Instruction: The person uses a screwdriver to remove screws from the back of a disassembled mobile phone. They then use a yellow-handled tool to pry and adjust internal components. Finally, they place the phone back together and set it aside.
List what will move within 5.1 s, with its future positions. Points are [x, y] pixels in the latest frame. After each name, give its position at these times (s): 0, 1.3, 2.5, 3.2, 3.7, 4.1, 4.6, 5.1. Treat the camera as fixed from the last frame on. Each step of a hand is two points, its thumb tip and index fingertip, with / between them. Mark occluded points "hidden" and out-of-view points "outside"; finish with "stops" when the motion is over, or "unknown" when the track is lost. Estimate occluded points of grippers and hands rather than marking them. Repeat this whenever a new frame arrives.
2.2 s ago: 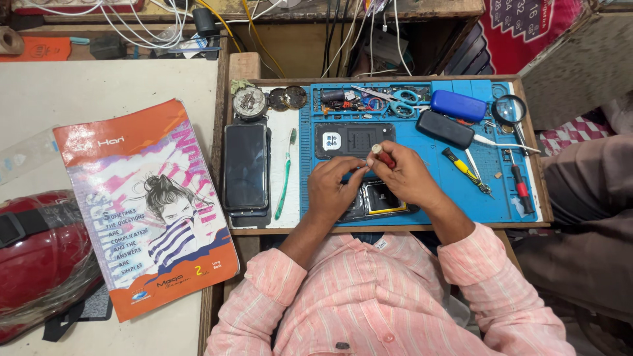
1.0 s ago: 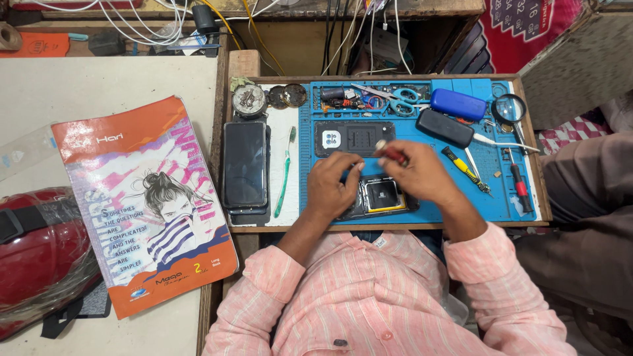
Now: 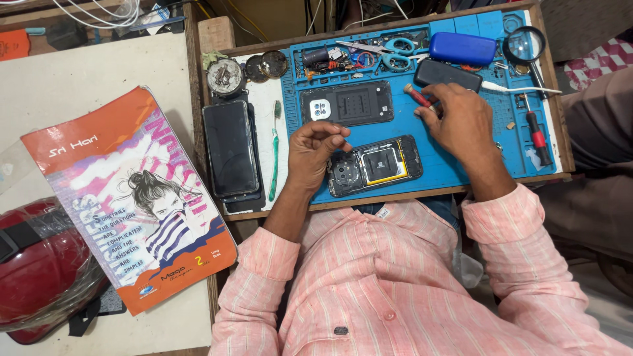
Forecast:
red-handled screwdriver: [424, 103] [386, 123] stops
yellow and black screwdriver: hidden [463, 113] [412, 118] [410, 119] [407, 117] [408, 119] [409, 119] [458, 144]
left hand: [341, 139]/[338, 131] [336, 133]/[338, 127] [354, 141]/[355, 136] [357, 141]/[356, 136] [356, 142]/[356, 136] [358, 143]/[357, 136] [362, 147]/[359, 136] [357, 136]/[355, 127]
right hand: [417, 113]/[425, 91] [458, 117]/[467, 115] [383, 126]/[441, 100] [385, 124]/[444, 96] [383, 126]/[444, 95] [384, 126]/[444, 96] [389, 132]/[449, 105] [435, 154]/[498, 135]

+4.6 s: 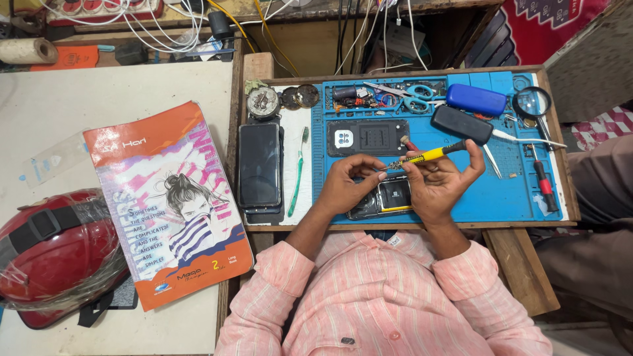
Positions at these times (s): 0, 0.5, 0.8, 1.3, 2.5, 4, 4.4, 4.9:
yellow and black screwdriver: [430, 155] [477, 186] [476, 196] [477, 197] [452, 189] stops
left hand: [385, 179]/[383, 169] [381, 169]/[380, 160] [384, 172]/[383, 163] [386, 176]/[385, 169] [414, 339]/[421, 342] [416, 307]/[448, 292] [398, 220]/[397, 195] [403, 219]/[411, 185]
right hand: [411, 168]/[468, 148] [454, 192]/[514, 178] [456, 202]/[507, 188] [460, 201]/[508, 189] [436, 203]/[473, 182] [443, 193]/[471, 185] [442, 189]/[474, 179] [440, 189]/[473, 182]

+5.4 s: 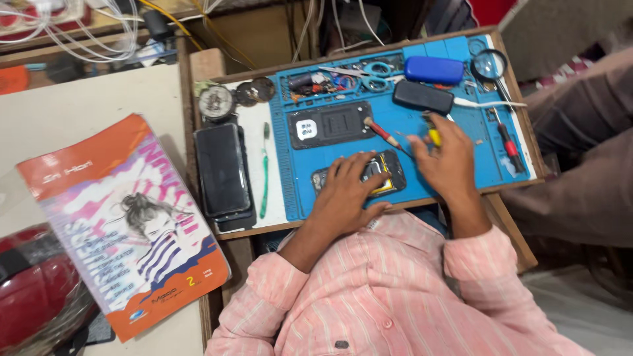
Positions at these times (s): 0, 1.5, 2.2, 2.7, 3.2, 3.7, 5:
red-handled screwdriver: [389, 138] [484, 113] [483, 124] [483, 132] stops
yellow and black screwdriver: [434, 135] [478, 131] [457, 112] [357, 99] [377, 107] [376, 108] [379, 123]
left hand: [386, 207]/[387, 175] [391, 206]/[392, 172] [390, 196]/[390, 171] [387, 198]/[389, 172] [365, 179]/[357, 161] [335, 132]/[332, 122] [341, 141]/[333, 137]
right hand: [410, 141]/[425, 115] [458, 135]/[477, 135] [448, 118]/[453, 100] [346, 106]/[353, 93] [365, 116]/[375, 102] [365, 124]/[370, 108] [368, 130]/[376, 115]

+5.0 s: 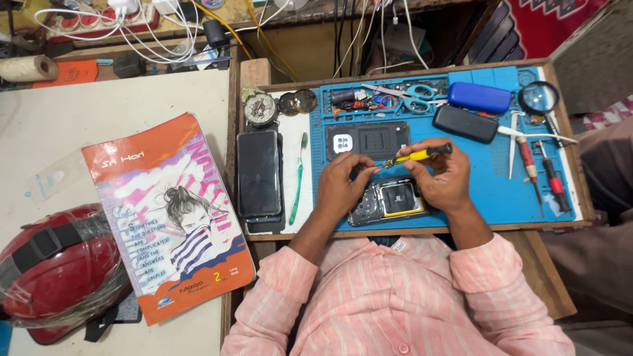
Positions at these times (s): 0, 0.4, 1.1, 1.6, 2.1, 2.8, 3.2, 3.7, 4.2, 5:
yellow and black screwdriver: [418, 155] [419, 157] [422, 159] [419, 161] [416, 163] [415, 163] [413, 163] [413, 164] [413, 163] [477, 164]
left hand: [378, 169]/[370, 164] [381, 173]/[374, 166] [382, 176]/[374, 170] [380, 177]/[373, 172] [378, 179]/[371, 174] [378, 179]/[370, 174] [377, 179]/[370, 176] [377, 180]/[370, 177] [375, 180]/[367, 176] [369, 160]/[369, 157]
right hand: [407, 161]/[416, 147] [408, 163]/[418, 149] [409, 165]/[420, 151] [407, 166]/[417, 152] [404, 168]/[414, 155] [403, 168]/[414, 155] [400, 169]/[412, 155] [400, 169]/[411, 156] [402, 169]/[412, 155] [462, 171]/[534, 154]

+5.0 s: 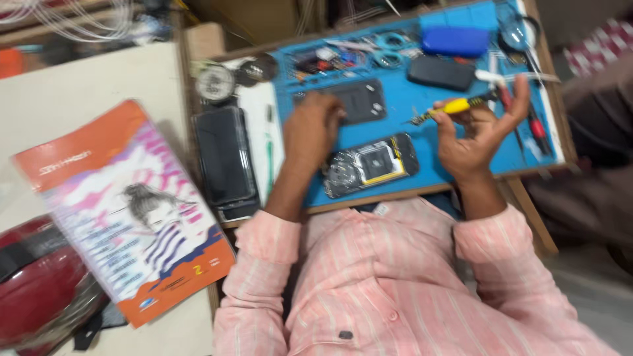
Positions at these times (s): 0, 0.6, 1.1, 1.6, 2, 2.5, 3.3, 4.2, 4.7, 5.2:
yellow and black screwdriver: [455, 107] [450, 121] [470, 127] [456, 146] [447, 159] [438, 162] [434, 154] [424, 161] [428, 155] [424, 155]
left hand: [341, 113]/[340, 110] [344, 106]/[345, 98] [344, 105]/[343, 96] [344, 107]/[341, 97] [343, 109]/[341, 99] [342, 109]/[340, 99] [340, 107]/[339, 98] [340, 105]/[335, 93] [335, 103]/[332, 92] [333, 100]/[330, 88]
right hand: [440, 116]/[516, 91] [436, 126]/[484, 104] [455, 126]/[505, 109] [441, 150]/[485, 130] [433, 165]/[474, 145] [424, 168]/[457, 148] [414, 172]/[447, 140] [418, 169]/[445, 148] [418, 161]/[448, 145] [411, 166]/[441, 147]

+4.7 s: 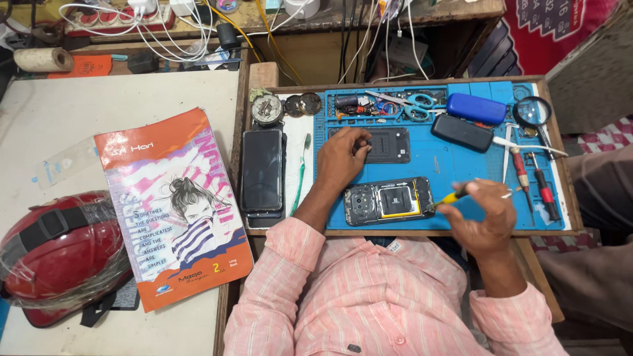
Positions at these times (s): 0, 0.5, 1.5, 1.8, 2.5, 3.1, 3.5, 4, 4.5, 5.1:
yellow and black screwdriver: [450, 199] [446, 198] [448, 196] [445, 199] [440, 201] [440, 202] [441, 203] [439, 197] [448, 198] [443, 147]
left hand: [370, 148]/[368, 138] [368, 145]/[367, 135] [367, 141]/[365, 133] [367, 143]/[365, 134] [369, 143]/[368, 134] [369, 143]/[367, 134] [369, 145]/[367, 135] [368, 144]/[367, 135] [370, 145]/[368, 136] [396, 166]/[395, 152]
right hand: [440, 204]/[469, 191] [433, 207]/[463, 191] [435, 199]/[466, 190] [435, 200]/[464, 191] [436, 204]/[459, 194] [434, 208]/[460, 196] [433, 206]/[463, 196] [427, 205]/[457, 187] [434, 204]/[476, 185] [423, 155]/[478, 132]

